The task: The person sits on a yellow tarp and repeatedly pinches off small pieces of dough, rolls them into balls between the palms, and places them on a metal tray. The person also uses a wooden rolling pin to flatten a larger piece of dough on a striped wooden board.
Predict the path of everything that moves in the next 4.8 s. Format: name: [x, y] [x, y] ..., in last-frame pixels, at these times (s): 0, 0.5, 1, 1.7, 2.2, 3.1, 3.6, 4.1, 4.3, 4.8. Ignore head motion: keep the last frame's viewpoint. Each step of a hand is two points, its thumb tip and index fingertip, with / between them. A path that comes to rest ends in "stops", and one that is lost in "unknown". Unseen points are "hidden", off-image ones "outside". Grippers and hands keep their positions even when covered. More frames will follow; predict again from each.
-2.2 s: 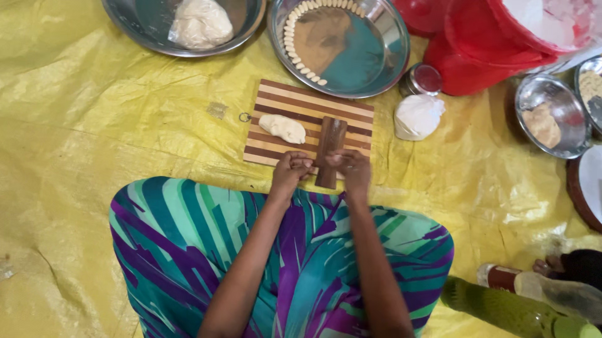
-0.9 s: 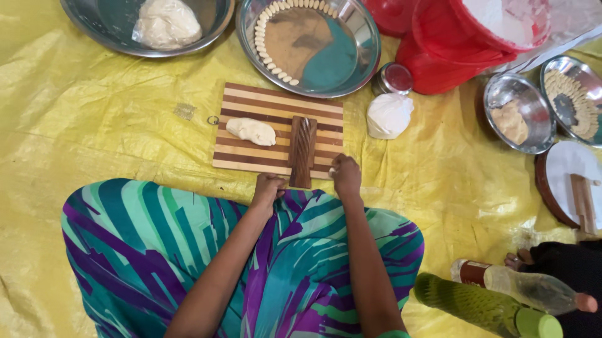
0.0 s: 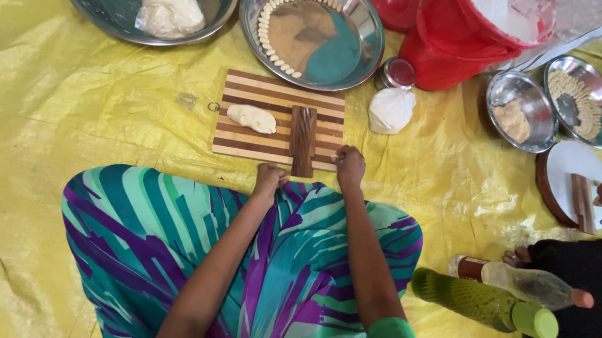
small dough piece: [335, 158] [336, 157] [337, 154] [333, 152] [330, 157] [303, 146] [303, 143] [304, 130] [305, 129] [303, 121]
left hand: [284, 172]/[279, 172] [240, 150]/[205, 142] [271, 170]/[249, 162] [297, 173]/[295, 177] [301, 170]/[299, 178] [301, 169]/[299, 179] [302, 168]/[299, 179] [301, 168]/[299, 176] [302, 170]/[301, 178] [305, 173]/[298, 182]
right hand: [334, 160]/[339, 157] [334, 157]/[341, 156] [335, 154]/[334, 147] [339, 151]/[334, 151] [329, 159]/[329, 156] [305, 155]/[307, 143] [308, 140]/[312, 126] [311, 121]/[312, 117] [312, 125]/[312, 124] [304, 124]/[309, 122]

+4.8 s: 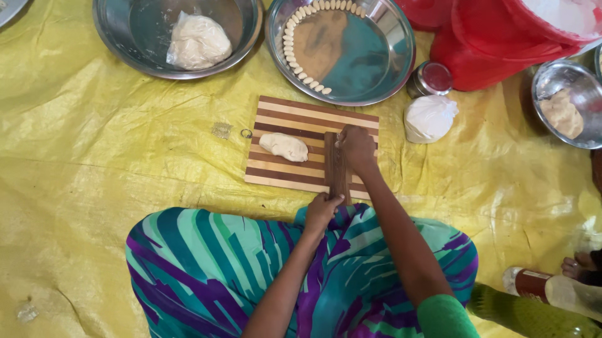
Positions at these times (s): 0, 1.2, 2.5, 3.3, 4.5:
small dough piece: [338, 144] [341, 89] [338, 105] stops
left hand: [342, 195]/[335, 204] [332, 181]/[329, 186] [295, 177]/[300, 155] [291, 181]/[300, 165] [293, 183]/[306, 163]
right hand: [337, 142]/[342, 140] [346, 88]/[341, 87] [309, 178]/[308, 161] [298, 182]/[301, 173] [308, 183]/[306, 181]

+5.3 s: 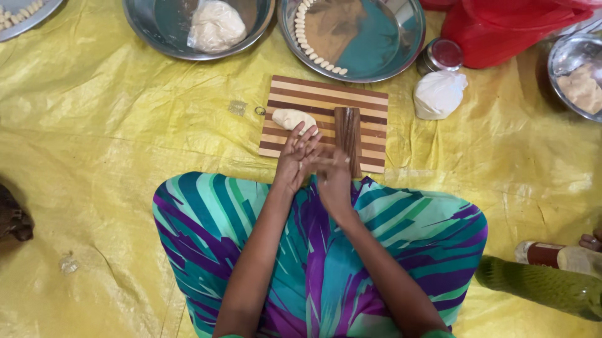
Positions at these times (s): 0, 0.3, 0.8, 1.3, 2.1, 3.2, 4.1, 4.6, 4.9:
small dough piece: hidden hidden hidden hidden hidden [390, 148] [380, 149] [379, 152] [376, 154]
left hand: [307, 140]/[305, 119] [283, 134]/[314, 117] [281, 138]/[311, 122] [280, 145]/[305, 126] [278, 148]/[306, 126] [340, 165]/[338, 166] stops
right hand: [318, 168]/[309, 158] [295, 140]/[312, 115] [273, 147]/[276, 122] [280, 139]/[306, 121] [274, 155]/[281, 129] [390, 144]/[385, 145] [378, 148]/[377, 144] [378, 150]/[378, 148] [376, 152]/[373, 149]

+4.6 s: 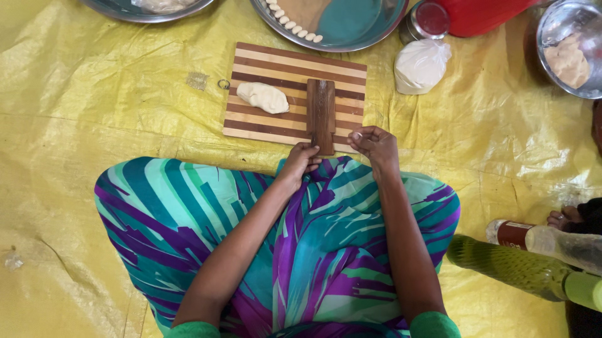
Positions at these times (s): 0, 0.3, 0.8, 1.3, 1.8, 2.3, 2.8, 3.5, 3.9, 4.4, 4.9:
small dough piece: [357, 136] [353, 138] [359, 135] [359, 132] [358, 136] [357, 137] [340, 122] [321, 114] [321, 104] [326, 96] [323, 88]
right hand: [355, 134]/[355, 132] [353, 136]/[350, 132] [354, 136]/[357, 130] [358, 131]/[355, 130] [357, 133]/[358, 131] [354, 136]/[354, 132] [335, 124]/[339, 118] [322, 121]/[331, 102] [329, 95]/[331, 86] [333, 90]/[333, 89] [328, 88]/[331, 85]

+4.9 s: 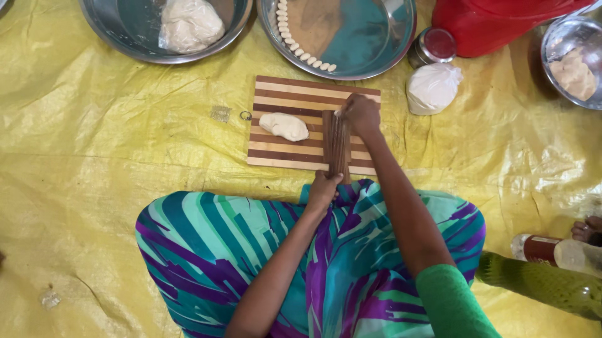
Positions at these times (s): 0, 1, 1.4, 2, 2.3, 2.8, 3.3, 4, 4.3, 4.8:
small dough piece: [338, 114] [349, 69] [343, 68] stops
left hand: [341, 175]/[332, 177] [316, 161]/[298, 158] [306, 156]/[289, 154] [288, 151]/[278, 145] [285, 153]/[277, 148] [286, 153]/[279, 149] [286, 153]/[280, 148] [301, 153]/[300, 130] [298, 150]/[299, 128] [281, 154]/[305, 137]
right hand: [342, 113]/[345, 110] [351, 62]/[347, 62] [332, 102]/[326, 98] [313, 140]/[312, 133] [308, 138]/[309, 132] [308, 137]/[310, 135] [305, 145]/[306, 137] [309, 145]/[309, 141] [304, 146]/[303, 142] [308, 148]/[319, 140]

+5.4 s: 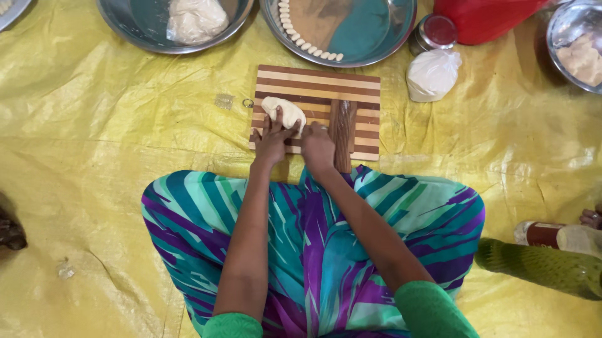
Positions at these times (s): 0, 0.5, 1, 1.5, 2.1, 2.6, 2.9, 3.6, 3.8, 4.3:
small dough piece: hidden hidden [304, 136] [300, 144] [306, 145] [289, 126] [284, 122] [301, 127] [301, 139] hidden
left hand: [283, 144]/[301, 125] [282, 140]/[301, 125] [283, 139]/[301, 124] [285, 137]/[300, 123] [307, 143]/[309, 141] [284, 124]/[289, 123] [284, 123]/[283, 117] [297, 128]/[298, 120] [290, 118]/[303, 117] [268, 128]/[296, 101]
right hand: [307, 135]/[308, 135] [300, 144]/[298, 138] [306, 143]/[311, 133] [299, 143]/[303, 137] [312, 148]/[313, 142] [312, 120]/[305, 111] [303, 121]/[298, 116] [305, 129]/[307, 122] [306, 139]/[305, 134] [287, 118]/[300, 95]

